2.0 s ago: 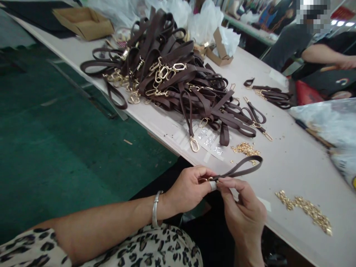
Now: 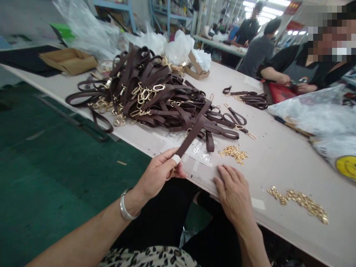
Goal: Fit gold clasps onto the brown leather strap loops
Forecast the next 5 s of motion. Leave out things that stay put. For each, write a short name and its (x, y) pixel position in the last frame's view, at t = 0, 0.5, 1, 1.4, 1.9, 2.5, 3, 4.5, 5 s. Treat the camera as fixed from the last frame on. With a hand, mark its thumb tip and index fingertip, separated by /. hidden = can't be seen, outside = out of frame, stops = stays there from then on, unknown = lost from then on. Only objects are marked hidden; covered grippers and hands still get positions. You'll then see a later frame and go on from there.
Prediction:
brown leather strap loop with gold clasp: (191, 137) (210, 159) (218, 166) (227, 171) (242, 190) (222, 169) (225, 170) hidden hidden
left hand: (182, 159)/(187, 152) (202, 184)/(208, 171) (203, 191)/(213, 184) (200, 192)/(214, 189) (214, 198)/(215, 191) (213, 195)/(212, 189) (209, 192)/(213, 186) (97, 124)/(110, 114) unknown
right hand: (217, 179)/(219, 166) (222, 189)/(223, 185) (209, 190)/(208, 188) (210, 191)/(214, 191) (251, 192)/(253, 188) (273, 189)/(271, 183) (215, 194)/(217, 188) unknown

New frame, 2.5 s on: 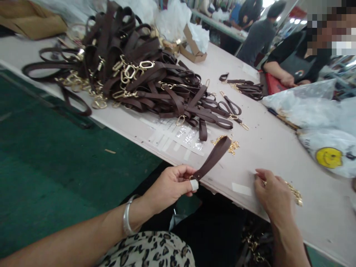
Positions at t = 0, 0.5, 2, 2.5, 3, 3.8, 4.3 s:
brown leather strap loop with gold clasp: (74, 101) (74, 101) hidden hidden hidden (192, 147) (198, 150)
left hand: (201, 185)/(201, 178) (197, 181)/(201, 176) (60, 103)/(80, 92) unknown
right hand: (258, 177)/(256, 172) (203, 183)/(206, 177) unknown

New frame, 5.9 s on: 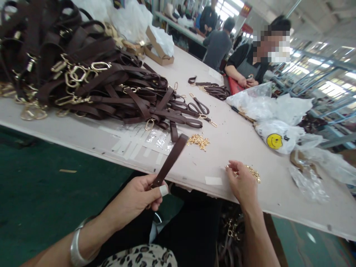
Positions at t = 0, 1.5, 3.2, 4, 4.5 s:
brown leather strap loop with gold clasp: (171, 160) (183, 161) hidden hidden hidden
brown leather strap loop with gold clasp: hidden hidden hidden (120, 137) (132, 157)
left hand: (171, 189)/(167, 190) (164, 188)/(172, 183) (119, 101)/(119, 95) (118, 142)/(123, 146) (123, 171)/(134, 171)
right hand: (228, 168)/(228, 163) (172, 187)/(173, 183) unknown

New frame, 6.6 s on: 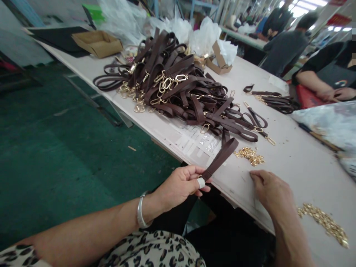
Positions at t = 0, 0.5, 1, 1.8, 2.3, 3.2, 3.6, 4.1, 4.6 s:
brown leather strap loop with gold clasp: (220, 159) (228, 160) (234, 165) (243, 178) (239, 182) (233, 178) (239, 177) stops
left hand: (208, 182)/(211, 176) (216, 184)/(222, 175) (216, 190)/(226, 180) (221, 186)/(223, 181) (220, 193)/(218, 188) (217, 190)/(220, 192) (218, 191)/(223, 192) (221, 194)/(227, 193) (222, 196)/(232, 197)
right hand: (254, 175)/(251, 175) (228, 186)/(229, 183) (219, 188)/(218, 187) (270, 200)/(271, 196) (291, 205)/(288, 197) (226, 196)/(228, 194) (226, 198)/(229, 200) (228, 199)/(235, 197) (230, 203)/(237, 201)

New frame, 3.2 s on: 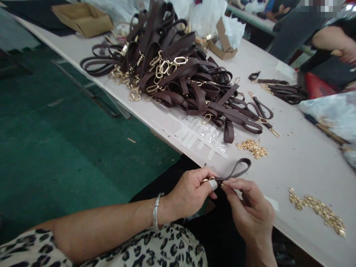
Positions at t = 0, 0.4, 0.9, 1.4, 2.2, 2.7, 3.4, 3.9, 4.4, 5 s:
brown leather strap loop with gold clasp: (235, 171) (242, 171) (245, 170) (244, 169) hidden hidden hidden hidden hidden hidden
brown leather strap loop with gold clasp: hidden hidden hidden hidden hidden hidden hidden (269, 56) (251, 143) (251, 157)
left hand: (218, 183)/(221, 185) (219, 184)/(224, 185) (222, 187)/(229, 187) (224, 190)/(234, 191) (215, 170)/(220, 165) (192, 102)/(201, 96) (209, 108)/(212, 110) (239, 89)/(242, 87) (233, 164)/(237, 156) (224, 178)/(240, 173)
right hand: (227, 189)/(230, 187) (227, 191)/(231, 194) (229, 192)/(237, 191) (231, 197)/(240, 195) unknown

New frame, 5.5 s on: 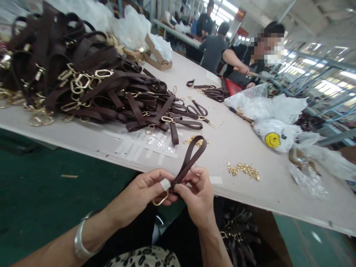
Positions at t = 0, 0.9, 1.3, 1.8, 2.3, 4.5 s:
brown leather strap loop with gold clasp: (189, 160) (180, 158) (185, 157) (185, 158) (189, 161) hidden
left hand: (175, 185)/(174, 185) (170, 185)/(171, 179) (173, 185)/(175, 179) (170, 187)/(174, 186) (165, 192)/(176, 188) (174, 122)/(175, 124)
right hand: (177, 186)/(188, 175) (230, 163)/(230, 161) (186, 180)/(191, 175) (176, 184)/(177, 183) (178, 186)/(189, 180) (213, 191)/(213, 181)

